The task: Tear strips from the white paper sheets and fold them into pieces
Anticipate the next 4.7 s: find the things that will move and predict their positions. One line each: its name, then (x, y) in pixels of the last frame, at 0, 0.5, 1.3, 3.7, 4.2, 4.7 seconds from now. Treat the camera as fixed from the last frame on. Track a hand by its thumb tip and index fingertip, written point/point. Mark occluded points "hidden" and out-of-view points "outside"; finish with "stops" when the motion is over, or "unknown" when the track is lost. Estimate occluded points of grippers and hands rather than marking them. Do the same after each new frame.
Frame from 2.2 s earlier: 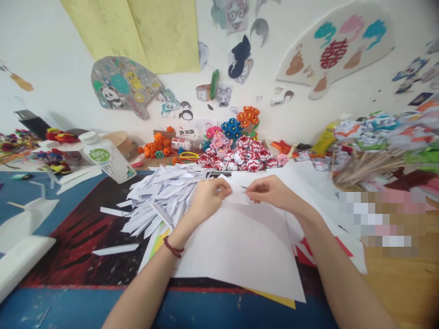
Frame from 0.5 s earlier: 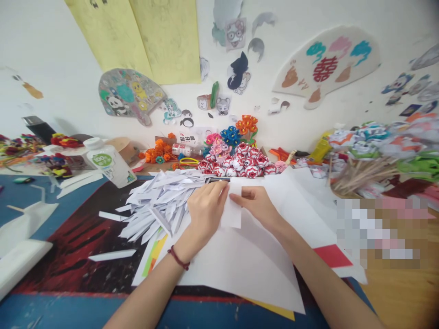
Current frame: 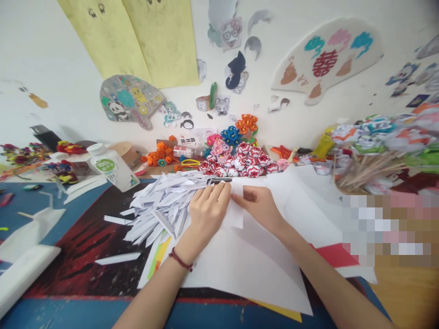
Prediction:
small white paper strip: (235, 205) (239, 201) (238, 207) (242, 208) (245, 202) (236, 194)
left hand: (227, 194)/(231, 188) (231, 186)/(231, 189) (231, 191)/(230, 193) (229, 191)/(231, 195) (227, 194)/(228, 198) (231, 188)/(229, 188)
right hand: (233, 195)/(252, 204) (237, 195)/(247, 205) (234, 197)/(255, 204) (236, 195)/(240, 204) (244, 187)/(245, 190) (238, 193)/(239, 191)

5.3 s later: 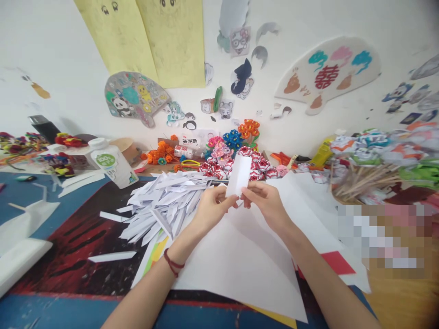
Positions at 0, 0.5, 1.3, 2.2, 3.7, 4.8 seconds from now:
right hand: (244, 188)/(242, 193) (245, 193)/(252, 201) (242, 194)/(241, 194) (242, 195)/(241, 199) (243, 193)/(243, 198) (242, 195)/(240, 195)

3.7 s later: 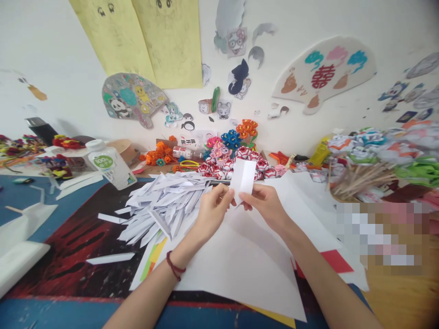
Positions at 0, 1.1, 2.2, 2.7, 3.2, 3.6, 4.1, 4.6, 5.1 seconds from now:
small white paper strip: (243, 181) (242, 184) (239, 196) (237, 203) (237, 204) (238, 205) (239, 206) stops
left hand: (234, 190)/(234, 202) (233, 192)/(232, 200) (228, 190)/(227, 191) (227, 200)/(233, 189) (230, 188)/(230, 191) (230, 191)/(231, 196) stops
right hand: (240, 193)/(241, 198) (240, 195)/(238, 195) (234, 200)/(233, 201) (234, 200)/(236, 207) (235, 199)/(233, 205) (235, 200)/(229, 201) (235, 201)/(230, 203) (235, 199)/(238, 209) (234, 203)/(235, 210)

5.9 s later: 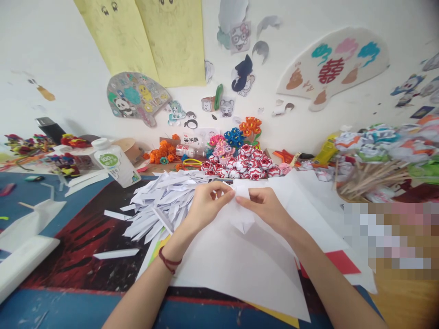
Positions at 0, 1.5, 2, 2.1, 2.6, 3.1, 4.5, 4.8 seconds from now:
small white paper strip: (244, 207) (244, 211) (247, 213) (247, 213) (250, 209) (249, 210) (245, 178) (244, 179)
left hand: (234, 192)/(233, 195) (233, 192)/(235, 196) (235, 194)/(234, 199) (235, 194)/(234, 199) (236, 196)/(236, 200) (237, 192)/(237, 195) (242, 199)/(237, 195) (234, 199)/(242, 196)
right hand: (238, 199)/(237, 204) (239, 202)/(238, 207) (239, 200)/(241, 206) (240, 200)/(243, 206) (244, 194)/(246, 202) (242, 197)/(243, 203) (247, 185)/(247, 193) (246, 186)/(248, 196)

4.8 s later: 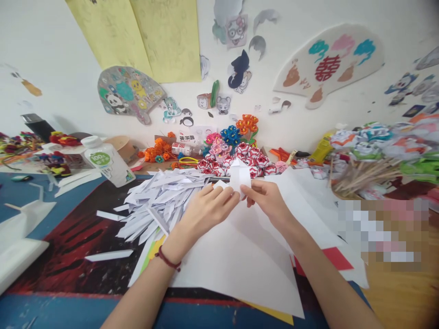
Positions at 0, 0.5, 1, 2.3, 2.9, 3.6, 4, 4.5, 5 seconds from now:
small white paper strip: (239, 178) (236, 179) (239, 177) (241, 182) (241, 181) (245, 178) (244, 179) (240, 191) (234, 194)
left hand: (229, 199)/(238, 195) (230, 196)/(234, 198) (233, 190)/(230, 194) (226, 186)/(224, 191) (229, 188)/(228, 195) (242, 197)/(236, 207) (234, 191)/(233, 196) (228, 192)/(226, 201) (225, 188)/(223, 192)
right hand: (242, 186)/(244, 195) (241, 188)/(244, 198) (239, 195)/(237, 190) (240, 193)/(240, 197) (240, 194)/(239, 197) (242, 191)/(243, 196) (241, 191)/(239, 193) (249, 181)/(248, 190) (244, 191)/(245, 199)

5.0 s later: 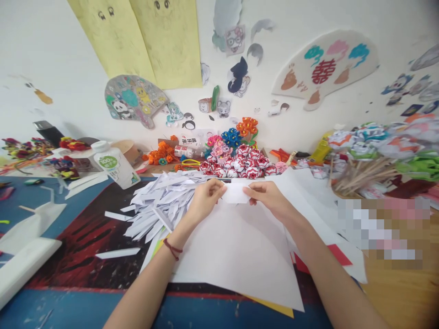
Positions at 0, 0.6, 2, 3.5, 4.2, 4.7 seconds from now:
small white paper strip: (235, 193) (235, 202) (236, 206) stops
left hand: (227, 188)/(225, 191) (226, 202)/(226, 202) (227, 205)/(232, 204) (233, 215)/(228, 216) (225, 214)/(228, 214) (230, 208)/(230, 209)
right hand: (244, 190)/(246, 198) (243, 202)/(244, 203) (246, 204)/(241, 204) (246, 210)/(245, 216) (253, 211)/(242, 211) (245, 207)/(241, 207)

